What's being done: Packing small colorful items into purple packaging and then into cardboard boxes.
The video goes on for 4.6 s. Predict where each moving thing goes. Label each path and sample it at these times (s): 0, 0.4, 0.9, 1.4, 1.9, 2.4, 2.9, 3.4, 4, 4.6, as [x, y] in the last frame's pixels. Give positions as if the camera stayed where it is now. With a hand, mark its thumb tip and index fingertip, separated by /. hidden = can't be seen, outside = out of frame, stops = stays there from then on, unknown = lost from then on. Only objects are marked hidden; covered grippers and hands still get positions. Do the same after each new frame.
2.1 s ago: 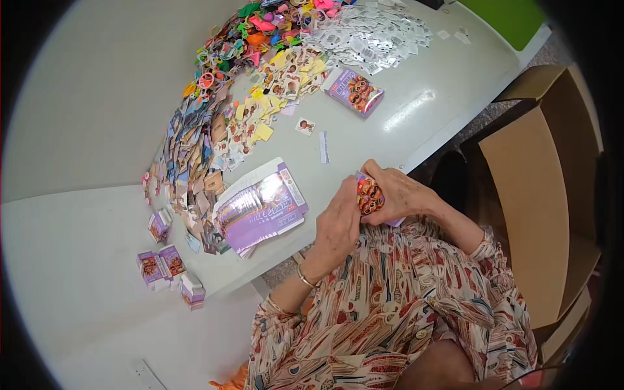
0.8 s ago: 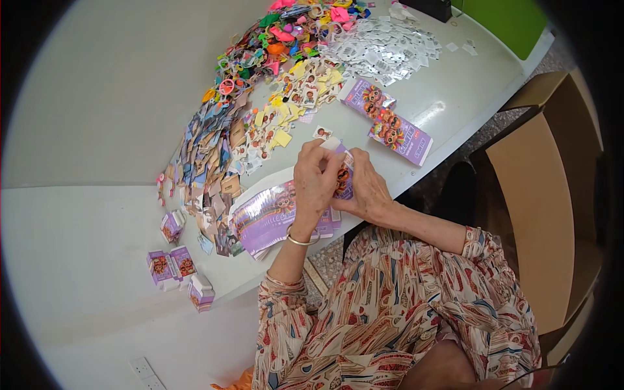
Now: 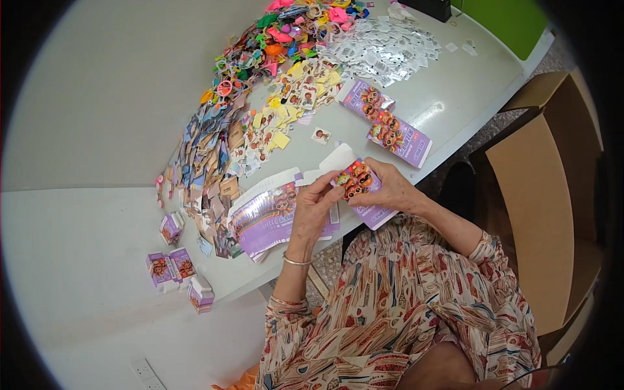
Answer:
purple cartoon-printed box: [367, 192] [376, 204] [378, 202] [382, 196] [384, 202] [384, 205] [384, 204] [427, 126] stops
purple cartoon-printed box: [320, 205] [320, 205] [320, 205] [320, 205] [320, 205] [320, 205] [320, 205] [319, 204] [333, 194] [359, 191]
left hand: [342, 190]/[340, 171] [355, 214]/[351, 166] [365, 213]/[356, 174] [371, 202]/[359, 165] [358, 184]/[358, 173] [355, 197]/[357, 183] [360, 193]/[360, 177] [328, 220]/[299, 184] [305, 169]/[297, 158] [331, 188]/[317, 166]
right hand: [352, 203]/[358, 175] [364, 199]/[359, 193] [370, 180]/[371, 184] [376, 180]/[370, 176] [376, 184]/[371, 179] [376, 186]/[371, 181] [372, 183]/[374, 183] [371, 166]/[382, 129] [337, 207]/[352, 171] [347, 209]/[358, 174]

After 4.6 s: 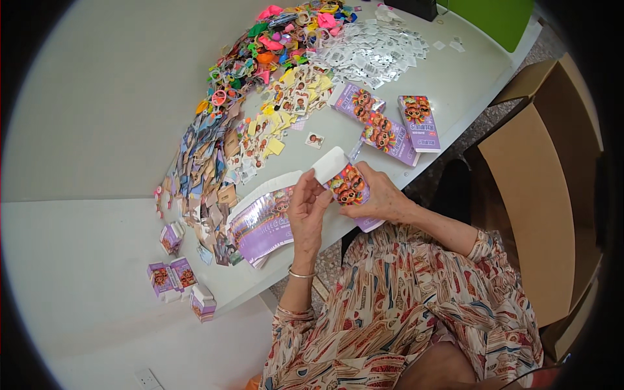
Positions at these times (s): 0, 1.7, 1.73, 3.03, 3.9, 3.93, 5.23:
purple cartoon-printed box: [353, 191] [382, 209] [382, 209] [413, 188] [362, 177] stops
narrow pale paper strip: [355, 151] [355, 151] [355, 151] [382, 226] hidden hidden hidden
left hand: [327, 191]/[312, 170] [353, 196]/[354, 185] [353, 198]/[355, 186] [362, 215]/[360, 207] [352, 187]/[348, 178] [348, 188]/[346, 179] [276, 163]/[279, 149]
right hand: [343, 211]/[353, 175] [373, 227]/[371, 200] [374, 227]/[371, 200] [404, 180]/[397, 168] [355, 207]/[365, 151] [354, 205]/[364, 150] [350, 197]/[366, 151]

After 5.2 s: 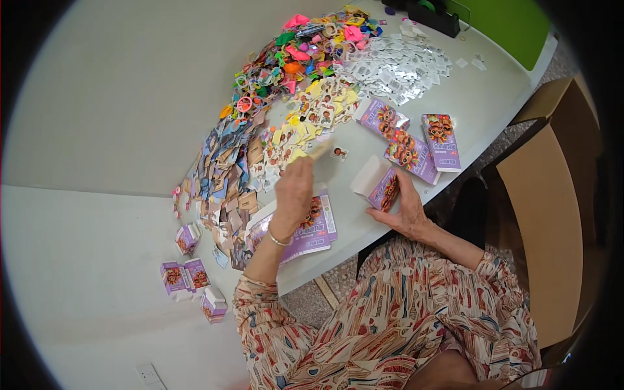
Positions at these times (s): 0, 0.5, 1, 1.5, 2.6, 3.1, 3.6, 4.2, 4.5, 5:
purple cartoon-printed box: [382, 189] [383, 197] [375, 184] [368, 186] [372, 179] [368, 180] [365, 187] [329, 134] [314, 118] [312, 122]
tan picture card: [320, 149] [343, 139] [325, 143] [349, 178] hidden hidden hidden hidden hidden hidden
small bunch of pastel cards: [317, 153] [338, 153] stops
yellow-backed sticker: hidden hidden hidden hidden hidden hidden hidden [306, 147] [288, 136] [286, 140]
left hand: [302, 173]/[306, 159] [341, 155]/[326, 148] [310, 142]/[308, 143] [346, 168]/[348, 163] [323, 120]/[322, 121] [306, 113]/[305, 123] [305, 126]/[304, 131] [305, 137]/[307, 137] [292, 135]/[293, 135] [284, 133]/[289, 136]
right hand: [372, 211]/[390, 167] [373, 222]/[387, 178] [369, 206]/[389, 166] [371, 204]/[379, 166] [369, 201]/[387, 163] [366, 202]/[384, 164] [364, 207]/[379, 166] [324, 154]/[324, 134] [310, 131]/[308, 124] [309, 134]/[307, 130]

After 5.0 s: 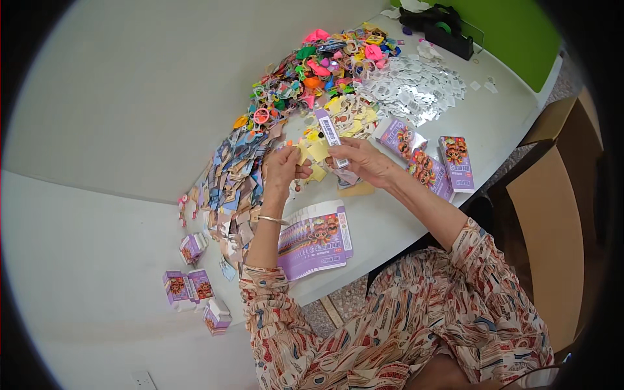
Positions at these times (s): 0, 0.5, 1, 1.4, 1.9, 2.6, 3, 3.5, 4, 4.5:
purple cartoon-printed box: [331, 138] [332, 138] [356, 171] [392, 212] [391, 207] [383, 214] [388, 210] [396, 202] stops
yellow-backed sticker: [302, 155] [302, 148] [309, 138] [346, 185] hidden hidden hidden hidden hidden hidden
small white sachets: hidden hidden hidden hidden hidden [384, 97] [377, 92] [358, 172] [344, 197] [344, 192]
left hand: [301, 148]/[305, 152] [297, 144]/[301, 146] [296, 134]/[296, 132] [330, 186]/[325, 172] [379, 203]/[383, 192] [389, 92]/[375, 89] [374, 85]/[376, 95] [359, 170]/[361, 164] [344, 197]/[346, 188] [338, 184]/[343, 179]
right hand: [330, 151]/[326, 146] [332, 151]/[326, 146] [353, 198]/[368, 153] [375, 230]/[392, 184] [380, 227]/[400, 189] [379, 231]/[395, 194] [382, 228]/[399, 192] [381, 225]/[405, 182] stops

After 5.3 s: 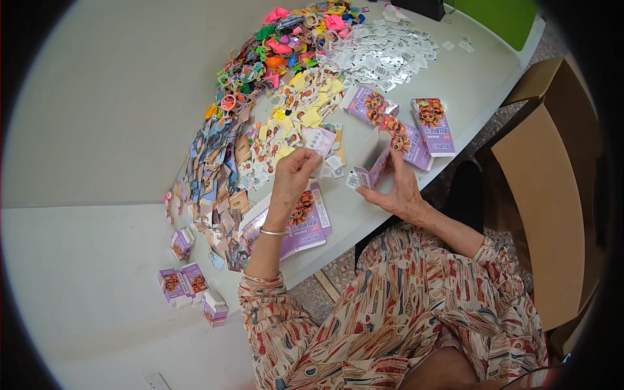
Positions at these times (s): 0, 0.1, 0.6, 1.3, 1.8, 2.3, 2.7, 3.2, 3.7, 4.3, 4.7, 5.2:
purple cartoon-printed box: [374, 168] [375, 166] [366, 176] [350, 172] [353, 167] stops
small white sachets: [318, 166] [320, 165] [325, 156] [331, 158] hidden hidden hidden hidden hidden hidden hidden hidden
small trinket in clear wrapper: hidden hidden hidden hidden hidden hidden hidden hidden hidden [259, 95] [259, 115] [292, 141]
left hand: [318, 159]/[319, 160] [320, 157]/[322, 158] [322, 156]/[325, 149] [332, 159]/[337, 151] [308, 154]/[310, 138] [324, 161]/[326, 151] [318, 139]/[319, 131] [262, 120]/[258, 120] [263, 115]/[260, 115] [248, 105]/[246, 106] [238, 119]/[240, 117] [279, 159]/[278, 157]
right hand: [363, 190]/[384, 144] [364, 192]/[386, 144] [362, 205]/[364, 156] [357, 206]/[343, 164] [356, 190]/[363, 147] [357, 194]/[365, 151] [358, 189]/[368, 146] [355, 191]/[365, 149] stops

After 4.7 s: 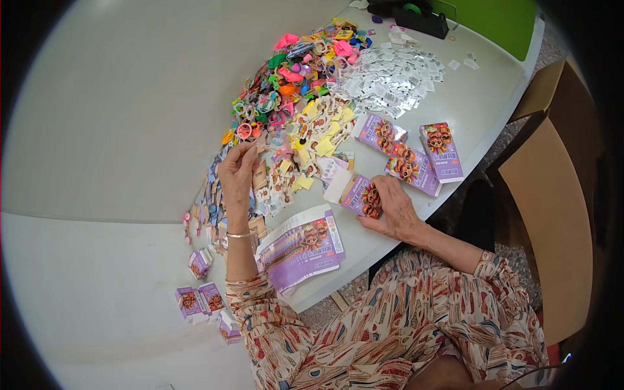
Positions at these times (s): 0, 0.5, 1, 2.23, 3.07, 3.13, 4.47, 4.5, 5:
purple cartoon-printed box: [362, 196] [364, 194] [365, 194] [371, 192] [370, 206] [370, 204] [380, 211] [379, 213] [377, 220]
small trinket in clear wrapper: [274, 146] [306, 170] [317, 179] [304, 191] [349, 195] hidden hidden hidden hidden
left hand: [254, 149]/[256, 147] [295, 187]/[294, 185] [264, 175]/[265, 168] [285, 195]/[288, 188] [340, 213]/[348, 196] [339, 209]/[345, 191] [367, 217]/[362, 202] [365, 216]/[362, 202] [360, 214]/[359, 201]
right hand: [364, 217]/[373, 181] [365, 216]/[375, 180] [365, 216]/[376, 178] [372, 216]/[384, 174] [375, 231]/[378, 185] [376, 229]/[380, 183] [378, 231]/[378, 184] [378, 232]/[378, 184] [380, 237]/[379, 191]

